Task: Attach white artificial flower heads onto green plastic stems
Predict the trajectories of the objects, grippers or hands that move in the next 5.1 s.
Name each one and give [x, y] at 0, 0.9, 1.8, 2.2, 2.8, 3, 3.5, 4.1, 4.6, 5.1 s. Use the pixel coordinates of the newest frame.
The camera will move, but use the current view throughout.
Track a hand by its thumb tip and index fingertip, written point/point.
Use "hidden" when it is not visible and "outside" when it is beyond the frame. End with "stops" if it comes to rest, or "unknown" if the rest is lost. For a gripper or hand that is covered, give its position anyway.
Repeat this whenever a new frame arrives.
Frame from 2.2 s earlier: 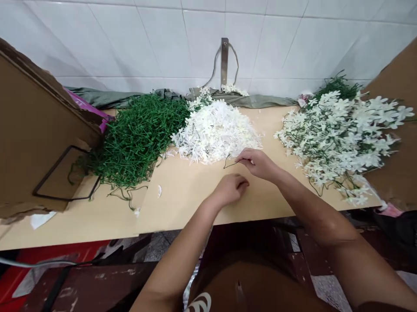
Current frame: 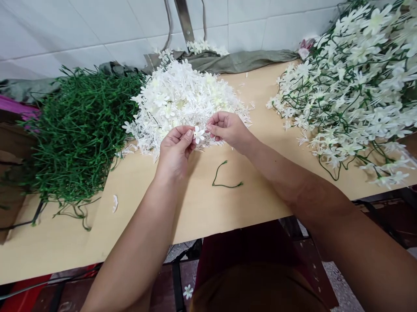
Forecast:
green forked plastic stem: [218, 183] [218, 183] [218, 183] [218, 183] [218, 183] [218, 183] [219, 174] [231, 177] [216, 185] [204, 166]
white artificial flower head: [199, 134] [197, 136] [197, 136] [201, 132] [198, 134] [198, 137] [213, 132] [217, 128] [216, 131] [211, 136]
left hand: [196, 129]/[192, 131] [201, 131]/[193, 135] [202, 131]/[193, 133] [199, 126]/[192, 131] [202, 128]/[195, 136] [203, 131]/[196, 137] [219, 161]/[220, 162] [218, 156]/[216, 160] [217, 161]/[215, 164] [208, 147]/[206, 145]
right hand: [204, 127]/[209, 126] [189, 130]/[204, 132] [196, 138]/[194, 134] [200, 132]/[205, 130] [194, 140]/[197, 132] [195, 139]/[200, 135] [207, 136]/[213, 130] [209, 128]/[216, 124] [209, 134]/[215, 128] [206, 141]/[213, 132]

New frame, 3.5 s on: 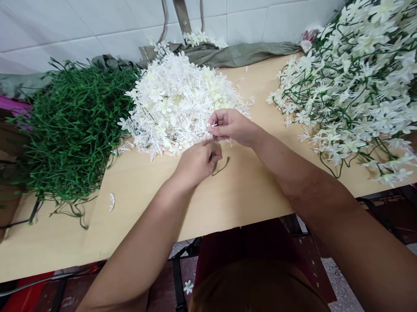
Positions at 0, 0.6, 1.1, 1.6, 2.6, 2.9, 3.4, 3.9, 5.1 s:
green forked plastic stem: [218, 172] [229, 174] [215, 183] [202, 164] [195, 164] [189, 165] [192, 169] [192, 170] [194, 165]
white artificial flower head: [211, 127] [215, 123] [214, 127] [209, 132] [204, 140] [203, 138] [204, 143] [204, 144] [204, 136]
left hand: [217, 158]/[219, 159] [217, 153]/[215, 157] [215, 158]/[213, 161] [206, 143]/[204, 141] [206, 145]/[200, 148] [202, 143]/[199, 146] [201, 148]/[198, 149] [201, 148]/[199, 150] [209, 130]/[198, 147]
right hand: [205, 132]/[211, 126] [207, 124]/[215, 119] [207, 130]/[213, 124] [204, 137]/[211, 128] [199, 147]/[208, 138] [196, 146]/[206, 137] [201, 149]/[207, 141] [199, 153]/[207, 143] [202, 140]/[207, 135]

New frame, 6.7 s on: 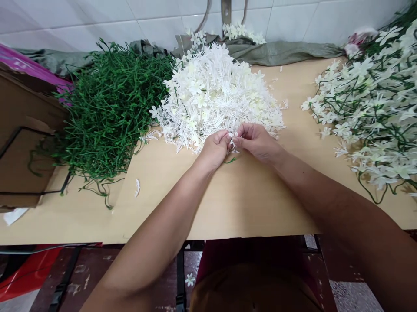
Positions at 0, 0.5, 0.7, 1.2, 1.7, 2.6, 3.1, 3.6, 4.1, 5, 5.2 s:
green forked plastic stem: [229, 160] [212, 150] [200, 187] stops
white artificial flower head: [233, 139] [241, 135] [224, 167] [220, 164] stops
white artificial flower head: hidden hidden hidden [195, 136] [206, 123] [220, 130] [216, 132] [230, 130] [231, 131] [229, 132] [232, 129]
left hand: [231, 135]/[228, 146] [215, 115]/[210, 133] [189, 124]/[190, 131] [192, 135]/[191, 134] [210, 117]/[201, 115] [228, 128]/[222, 127] [220, 132]/[216, 129] [231, 134]/[224, 129] [235, 135]/[226, 129] [236, 135]/[228, 129] [228, 134]/[223, 132]
right hand: [228, 145]/[238, 139] [236, 136]/[243, 132] [226, 166]/[224, 163] [236, 145]/[233, 149] [230, 145]/[225, 136] [229, 138]/[233, 137] [238, 133]/[238, 135] [234, 128]/[238, 127] [234, 129]/[236, 131] [233, 135]/[236, 133] [234, 132]/[239, 130]

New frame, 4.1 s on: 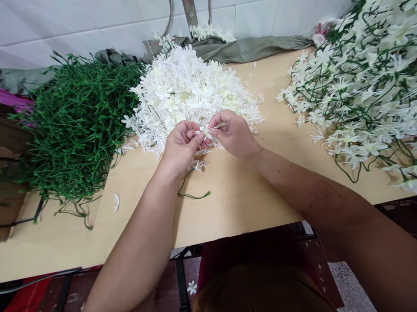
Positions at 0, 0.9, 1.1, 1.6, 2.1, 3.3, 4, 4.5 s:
green forked plastic stem: [182, 192] [182, 192] [182, 192] [182, 192] [182, 192] [182, 192] [191, 194] [196, 183]
white artificial flower head: [206, 131] [204, 133] [206, 129] [207, 125] [209, 129] [210, 126] [215, 128] [210, 137]
left hand: [211, 135]/[200, 130] [212, 134]/[201, 130] [203, 135]/[197, 133] [209, 132]/[204, 133] [205, 133]/[205, 137] [207, 132]/[204, 131] [208, 175]/[204, 170] [172, 158]/[173, 161]
right hand: [209, 129]/[211, 130] [209, 135]/[211, 133] [210, 132]/[214, 129] [201, 129]/[213, 125] [203, 131]/[210, 129] [203, 131]/[213, 122] [201, 130]/[214, 126] [199, 138]/[211, 132]

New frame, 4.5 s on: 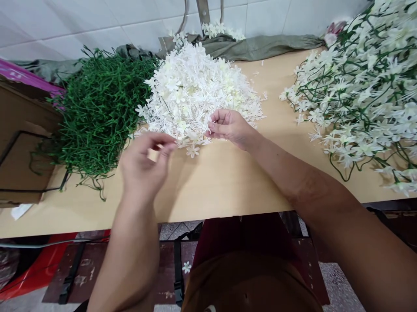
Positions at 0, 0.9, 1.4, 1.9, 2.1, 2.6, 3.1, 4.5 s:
green forked plastic stem: [195, 169] [203, 152] [203, 151] [201, 153] [201, 153] [200, 155] [199, 158] [194, 163]
white artificial flower head: [192, 150] [227, 148] [226, 154] [213, 159] [218, 157] [220, 158] [221, 155] [201, 171]
white artificial flower head: [210, 127] [207, 127] [206, 129] [204, 131] [206, 132] [206, 136] [205, 139] [204, 140]
left hand: [175, 142]/[176, 145] [209, 132]/[202, 140] [207, 131]/[204, 139] [210, 132]/[202, 140] [212, 133]/[202, 141] [214, 137]/[202, 143] [214, 139]/[202, 143] [211, 137]/[200, 148]
right hand: [201, 128]/[212, 124] [205, 129]/[212, 126] [206, 129]/[212, 129] [199, 137]/[210, 132] [200, 140]/[210, 132] [199, 144]/[210, 135] [197, 146]/[210, 139] [197, 147]/[209, 138]

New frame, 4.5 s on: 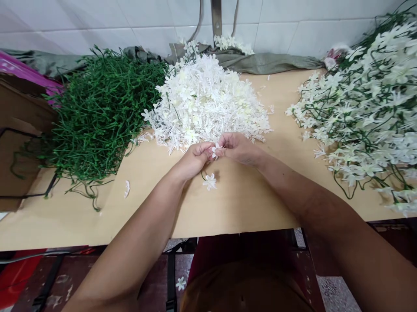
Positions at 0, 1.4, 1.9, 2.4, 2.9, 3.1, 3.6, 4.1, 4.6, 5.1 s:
green forked plastic stem: hidden hidden hidden [189, 109] [193, 108] [188, 108] [186, 105] [180, 111] [182, 114] [171, 125]
left hand: [224, 149]/[211, 159] [228, 141]/[222, 154] [222, 146]/[220, 154] [221, 140]/[220, 153] [210, 128]/[208, 123] [198, 120]/[200, 120] [199, 122]/[196, 125] [201, 124]/[197, 127] [196, 120]/[192, 124] [187, 117]/[184, 123]
right hand: [208, 158]/[221, 149] [315, 113]/[314, 118] [157, 101]/[148, 96] [192, 99]/[190, 97] [210, 110]/[210, 111] [216, 118]/[213, 118] [192, 127]/[192, 115] [188, 114]/[191, 114] [197, 113]/[196, 115] [205, 133]/[200, 113]

